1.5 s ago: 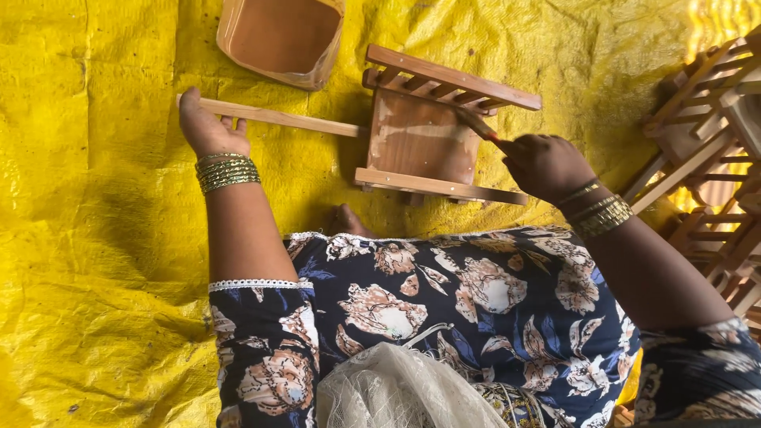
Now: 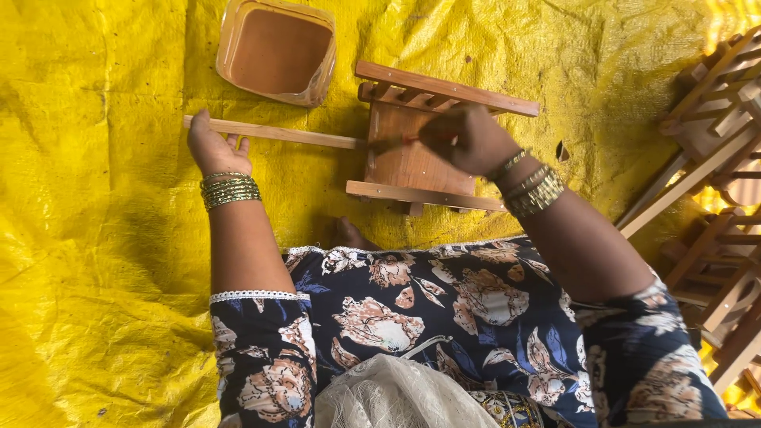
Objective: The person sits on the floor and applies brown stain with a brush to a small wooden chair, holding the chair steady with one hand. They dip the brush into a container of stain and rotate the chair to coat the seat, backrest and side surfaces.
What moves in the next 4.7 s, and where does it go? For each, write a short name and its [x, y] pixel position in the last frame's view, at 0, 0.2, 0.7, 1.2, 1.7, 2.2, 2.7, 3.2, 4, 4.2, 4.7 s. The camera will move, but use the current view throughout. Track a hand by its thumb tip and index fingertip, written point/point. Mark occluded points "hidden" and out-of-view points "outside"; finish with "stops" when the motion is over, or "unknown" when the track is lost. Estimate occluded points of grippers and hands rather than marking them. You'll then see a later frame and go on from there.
paintbrush with orange handle: [411, 141] [408, 113] [403, 154] [488, 147] [517, 144] [386, 158] [521, 151] [433, 158] [501, 188] [487, 156] [488, 196]
left hand: [199, 107]/[202, 112] [200, 108]/[203, 115] [202, 110]/[206, 116] [196, 114]/[200, 117] [190, 114]/[195, 117] [189, 114]/[194, 116] [194, 111]/[199, 116] [194, 108]/[201, 112] [189, 110]/[195, 116] [195, 109]/[198, 118] [154, 114]/[200, 112]
right hand: [423, 137]/[419, 137] [422, 133]/[414, 120] [426, 155]/[419, 151] [507, 155]/[506, 144] [534, 146]/[535, 143] [413, 169]/[408, 161] [535, 155]/[537, 151] [460, 156]/[454, 152] [513, 196]/[503, 190] [494, 180]/[496, 173] [501, 213]/[491, 198]

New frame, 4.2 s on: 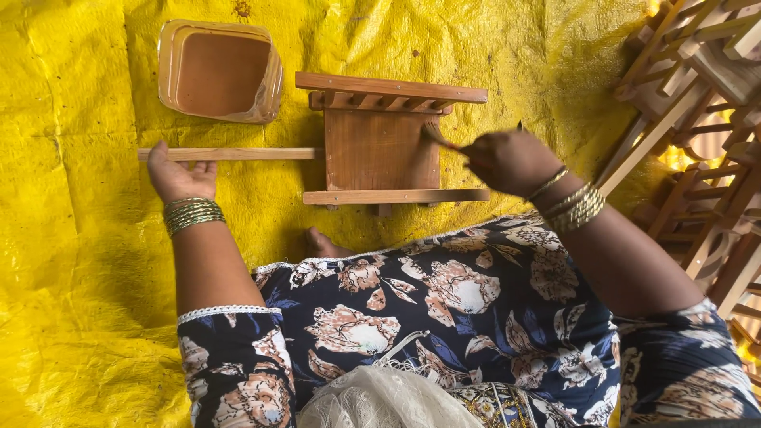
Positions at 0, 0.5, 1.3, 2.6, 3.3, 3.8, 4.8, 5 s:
small wooden cart-like chair with long handle: [380, 149] [378, 149] [359, 124] [379, 140] stops
paintbrush with orange handle: [454, 146] [460, 186] [399, 166] [434, 182] [443, 169] [427, 165] [431, 175] [405, 211]
left hand: [159, 140]/[165, 148] [117, 151]/[164, 142] [47, 206]/[100, 165] [78, 229]/[124, 179] [76, 233]/[121, 181] [70, 235]/[124, 188] [75, 238]/[124, 184] [75, 240]/[128, 190]
right hand: [464, 169]/[466, 161] [475, 200]/[463, 187] [423, 178]/[416, 164] [430, 198]/[426, 188] [448, 186]/[440, 169] [447, 182]/[438, 169] [444, 195]/[437, 179] [446, 225]/[432, 215]

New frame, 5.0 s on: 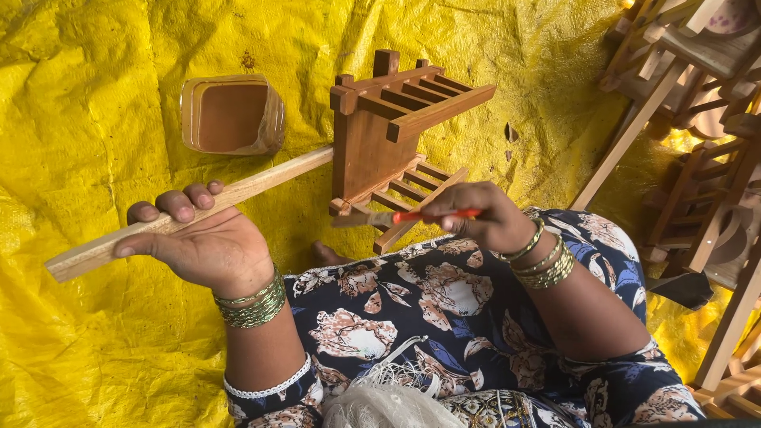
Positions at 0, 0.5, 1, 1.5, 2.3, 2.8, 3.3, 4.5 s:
small wooden cart-like chair with long handle: [372, 156] [371, 157] [366, 160] [367, 160] [371, 148] [365, 136] [364, 137] [365, 160]
paintbrush with orange handle: [402, 218] [431, 172] [450, 158] [409, 187] [422, 167] [360, 147] [440, 116] [409, 180]
left hand: [119, 259]/[159, 216] [109, 261]/[156, 221] [99, 265]/[144, 223] [93, 274]/[137, 230] [111, 269]/[154, 220] [127, 270]/[170, 228] [134, 270]/[177, 230] [85, 299]/[151, 249]
right hand: [442, 226]/[429, 219] [443, 186]/[436, 174] [464, 157]/[462, 152] [442, 184]/[433, 184] [451, 167]/[442, 164] [398, 184]/[383, 156] [455, 130]/[454, 128] [436, 186]/[424, 178]

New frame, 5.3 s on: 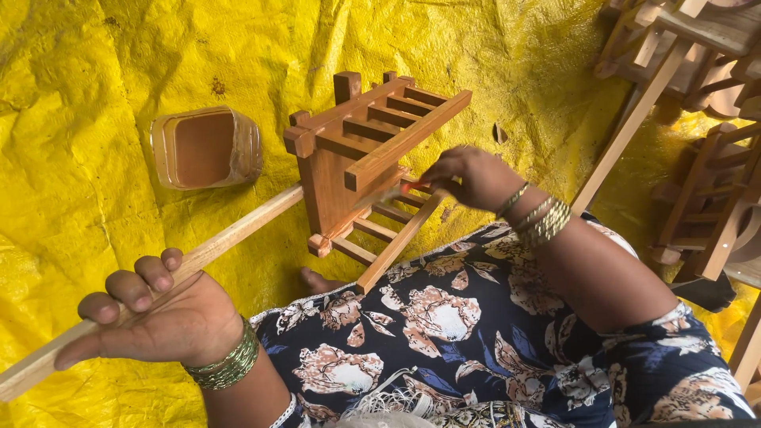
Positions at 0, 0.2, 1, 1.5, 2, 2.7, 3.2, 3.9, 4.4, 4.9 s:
small wooden cart-like chair with long handle: [351, 184] [351, 184] [353, 178] [373, 166] [374, 158] [355, 181] [378, 183] [356, 210] [351, 210] [347, 215]
paintbrush with orange handle: [408, 187] [440, 158] [452, 153] [484, 152] [540, 127] [547, 170] [323, 108] [281, 107] [292, 70] [312, 70]
left hand: [64, 366]/[125, 314] [62, 367]/[126, 314] [82, 358]/[137, 305] [223, 266]/[256, 245] [315, 183]/[323, 174] [329, 204]/[331, 196] [367, 211]/[372, 217] [388, 242]/[387, 256] [386, 250]/[382, 266] [368, 255]/[369, 272]
right hand: [431, 186]/[423, 180] [454, 160]/[450, 155] [470, 159]/[471, 161] [521, 169]/[514, 156] [564, 149]/[558, 145] [573, 205]/[566, 193] [383, 126]/[387, 106] [280, 91]/[286, 85] [297, 47]/[298, 41] [319, 50]/[321, 48]

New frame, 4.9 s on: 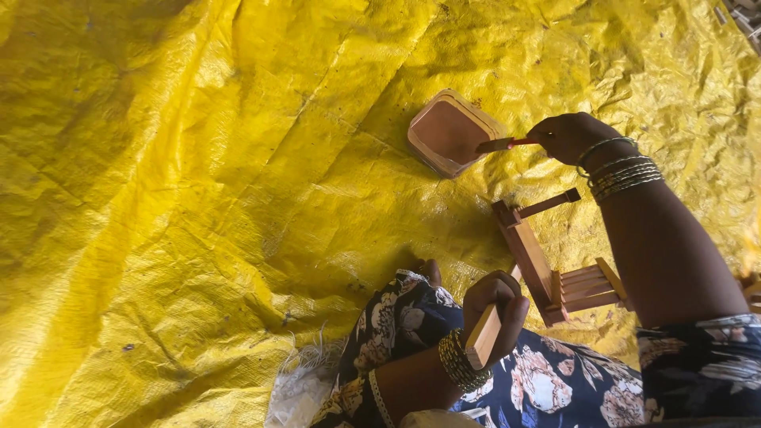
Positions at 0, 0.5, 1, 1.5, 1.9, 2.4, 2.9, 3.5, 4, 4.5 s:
small wooden cart-like chair with long handle: [535, 259] [533, 259] [531, 257] [522, 255] [512, 252] [488, 241] [448, 220] [442, 212] stops
paintbrush with orange handle: [511, 143] [512, 135] [511, 149] [499, 142] [492, 146] [549, 123] [567, 289] [555, 267] [548, 263] [530, 277]
left hand: [525, 298]/[509, 310] [517, 298]/[501, 309] [510, 291]/[492, 288] [505, 279]/[480, 257] [491, 269]/[466, 242] [450, 250]/[438, 233] [425, 230]/[403, 208] [363, 184]/[376, 196] [352, 191]/[368, 214] [351, 192]/[368, 213]
right hand: [535, 138]/[529, 137] [543, 140]/[536, 130] [543, 156]/[528, 147] [530, 146]/[518, 140] [516, 153]/[508, 146] [593, 155]/[580, 143] [604, 337]/[593, 326] [596, 270]/[586, 275] [586, 264]/[570, 267] [558, 290]/[545, 287]

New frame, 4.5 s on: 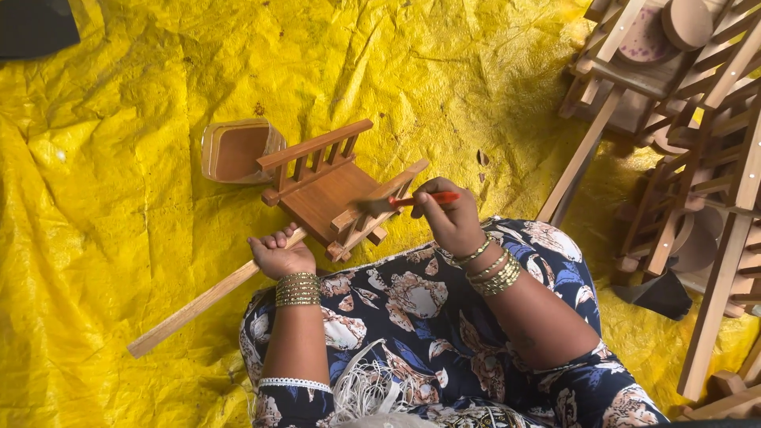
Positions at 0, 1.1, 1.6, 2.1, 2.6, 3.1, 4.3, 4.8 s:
small wooden cart-like chair with long handle: [331, 199] [331, 190] [344, 195] [350, 199] [349, 199] [348, 199] [341, 187] [343, 189]
paintbrush with orange handle: [398, 202] [439, 156] [452, 162] [464, 180] [472, 171] [406, 185] [423, 211] [416, 212]
left hand: [249, 241]/[269, 246] [240, 253]/[264, 249] [246, 249]/[272, 246] [248, 244]/[275, 242] [247, 242]/[274, 240] [250, 242]/[274, 237] [232, 221]/[271, 223] [245, 226]/[281, 228]
right hand: [424, 195]/[420, 199] [468, 152]/[457, 152] [482, 159]/[471, 160] [498, 177]/[485, 177] [493, 172]/[484, 168] [442, 180]/[432, 177] [458, 205]/[445, 206] [436, 209]/[429, 205]

